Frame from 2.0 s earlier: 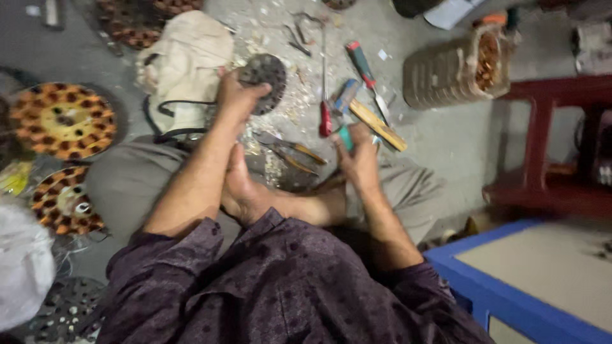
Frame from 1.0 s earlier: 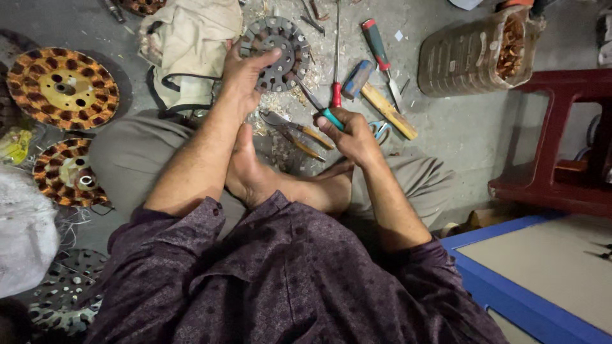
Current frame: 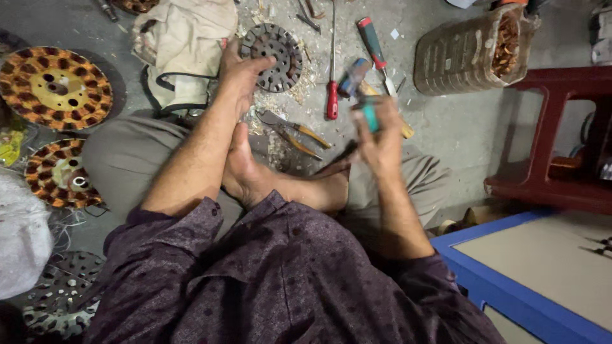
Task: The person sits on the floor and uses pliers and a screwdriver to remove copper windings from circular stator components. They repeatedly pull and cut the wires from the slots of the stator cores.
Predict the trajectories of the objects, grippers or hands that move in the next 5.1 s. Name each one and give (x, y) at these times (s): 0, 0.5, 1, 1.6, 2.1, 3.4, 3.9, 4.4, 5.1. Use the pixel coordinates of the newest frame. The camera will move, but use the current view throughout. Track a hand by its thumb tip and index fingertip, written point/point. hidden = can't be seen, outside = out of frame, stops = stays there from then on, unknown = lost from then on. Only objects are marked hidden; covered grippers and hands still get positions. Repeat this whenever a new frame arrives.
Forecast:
grey slotted stator core: (271, 58) (274, 51) (290, 56) (297, 64) (302, 70) (284, 52) (282, 55) (271, 55) (269, 46)
teal-handled long-nose pliers: (366, 108) (503, 81) (349, 81) (320, 58) (321, 63) (301, 105) (298, 104) (408, 100) (429, 91)
left hand: (274, 60)/(253, 33) (279, 59)/(262, 27) (288, 63)/(277, 33) (300, 70)/(291, 44) (303, 76)/(299, 52) (289, 50)/(261, 23) (291, 55)/(267, 30) (277, 54)/(251, 32) (276, 45)/(252, 20)
right hand: (357, 115)/(362, 113) (497, 98)/(511, 95) (349, 98)/(357, 84) (330, 74)/(330, 61) (332, 84)/(334, 65) (311, 110)/(306, 131) (305, 110)/(299, 128) (402, 106)/(414, 103) (416, 98)/(416, 98)

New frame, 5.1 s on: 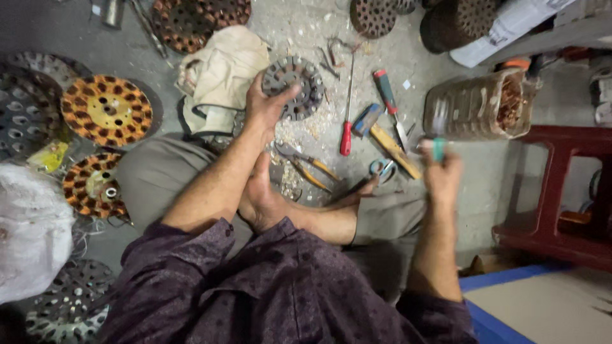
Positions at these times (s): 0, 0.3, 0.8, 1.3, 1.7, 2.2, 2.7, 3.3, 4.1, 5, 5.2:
grey slotted stator core: (293, 88) (294, 87) (303, 88) (305, 95) (298, 91) (294, 88) (293, 88) (305, 90) (292, 90) stops
teal-handled long-nose pliers: (438, 139) (328, 148) (322, 136) (318, 138) (350, 147) (508, 133) (349, 146) (329, 134) (351, 142) (509, 145) (400, 144)
left hand: (300, 88)/(280, 66) (298, 88)/(275, 66) (309, 92)/(286, 67) (310, 99)/(291, 71) (301, 88)/(280, 72) (293, 90)/(278, 73) (299, 89)/(285, 70) (312, 96)/(289, 72) (294, 84)/(275, 71) (294, 91)/(276, 69) (294, 90)/(277, 72)
right hand: (425, 143)/(425, 144) (327, 160)/(323, 159) (319, 146)/(309, 155) (314, 147)/(314, 160) (352, 153)/(346, 164) (514, 147)/(522, 151) (347, 160)/(341, 156) (325, 145)/(320, 150) (342, 144)/(353, 148) (496, 156)/(503, 157) (390, 154)/(388, 155)

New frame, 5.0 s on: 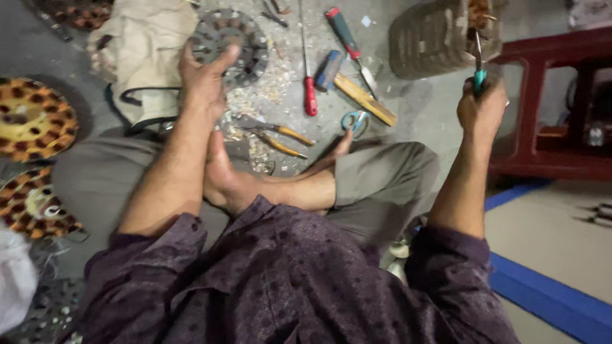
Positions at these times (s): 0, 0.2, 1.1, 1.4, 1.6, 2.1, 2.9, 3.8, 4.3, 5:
grey slotted stator core: (229, 49) (232, 47) (251, 47) (262, 57) (243, 55) (236, 46) (236, 45) (237, 51) (230, 49) (238, 49)
teal-handled long-nose pliers: (479, 69) (365, 89) (283, 98) (305, 114) (335, 132) (515, 52) (296, 102) (314, 100) (495, 51) (290, 98)
left hand: (237, 51)/(211, 28) (237, 50)/(214, 31) (244, 44)/(236, 32) (261, 53)/(246, 44) (246, 47)/(209, 33) (233, 52)/(219, 33) (240, 45)/(222, 26) (236, 42)/(222, 34) (234, 51)/(216, 30) (239, 43)/(223, 27)
right hand: (467, 84)/(475, 84) (356, 103)/(355, 104) (281, 111)/(292, 126) (301, 124)/(306, 135) (325, 145)/(324, 146) (501, 75)/(507, 61) (296, 116)/(293, 117) (306, 112)/(316, 112) (496, 69)/(505, 61) (289, 114)/(284, 112)

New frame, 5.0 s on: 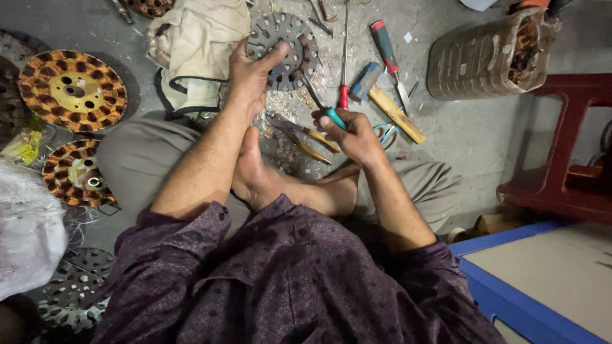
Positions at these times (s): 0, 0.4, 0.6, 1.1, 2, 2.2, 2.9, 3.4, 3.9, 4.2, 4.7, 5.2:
grey slotted stator core: (282, 52) (293, 61) (299, 66) (281, 59) (280, 54) (287, 56) (289, 65) (279, 51) (275, 54) (280, 50) (285, 51) (289, 57)
teal-handled long-nose pliers: (324, 105) (314, 106) (315, 108) (432, 106) (325, 114) (320, 108) (304, 112) (484, 107) (449, 105) (323, 111) (315, 107) (309, 104)
left hand: (285, 47)/(271, 30) (295, 55)/(287, 44) (303, 63)/(292, 51) (283, 57)/(262, 37) (283, 46)/(273, 32) (289, 50)/(279, 37) (296, 65)/(285, 47) (279, 53)/(263, 33) (283, 52)/(261, 29) (282, 50)/(267, 37) (293, 50)/(283, 35) (294, 55)/(278, 43)
right hand: (321, 120)/(316, 118) (318, 113)/(317, 130) (309, 119)/(324, 128) (421, 104)/(429, 98) (321, 127)/(317, 127) (316, 119)/(312, 121) (297, 135)/(315, 124) (466, 107)/(474, 102) (434, 114)/(442, 114) (320, 123)/(315, 121) (311, 113)/(309, 130) (304, 118)/(314, 124)

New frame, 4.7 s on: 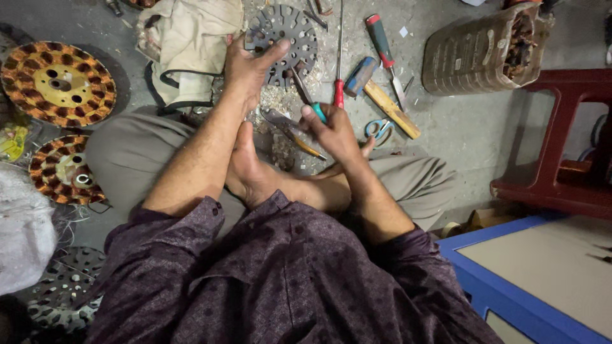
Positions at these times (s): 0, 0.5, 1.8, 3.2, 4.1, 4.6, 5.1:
grey slotted stator core: (280, 45) (285, 52) (267, 39) (290, 55) (258, 43) (146, 42) outside
teal-handled long-nose pliers: (311, 102) (304, 99) (406, 112) (315, 108) (533, 83) (389, 100) (382, 93)
left hand: (288, 44)/(278, 29) (289, 49)/(273, 37) (271, 40)/(256, 24) (291, 53)/(285, 39) (264, 39)/(250, 21) (113, 38)/(101, 16) outside
right hand: (306, 108)/(304, 126) (300, 113)/(310, 120) (391, 120)/(397, 117) (312, 114)/(309, 130) (512, 99)/(524, 86) (374, 108)/(390, 99) (356, 115)/(368, 107)

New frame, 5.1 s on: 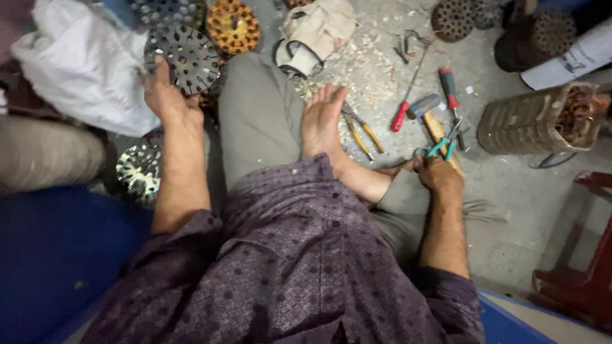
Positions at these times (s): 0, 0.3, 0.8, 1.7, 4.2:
grey slotted stator core: (183, 59) (159, 67) (179, 59) (163, 13) (168, 13)
yellow-handled cutting pliers: (360, 128) (360, 128) (360, 128) (360, 128) (373, 104)
left hand: (159, 57)/(160, 59) (135, 70)/(139, 70) (153, 49)/(152, 41) (140, 19)/(140, 20) (313, 23)/outside
right hand: (414, 161)/(427, 162) (424, 168)/(444, 161) (447, 166)/(469, 171) (374, 162)/(381, 157) (366, 140)/(371, 135)

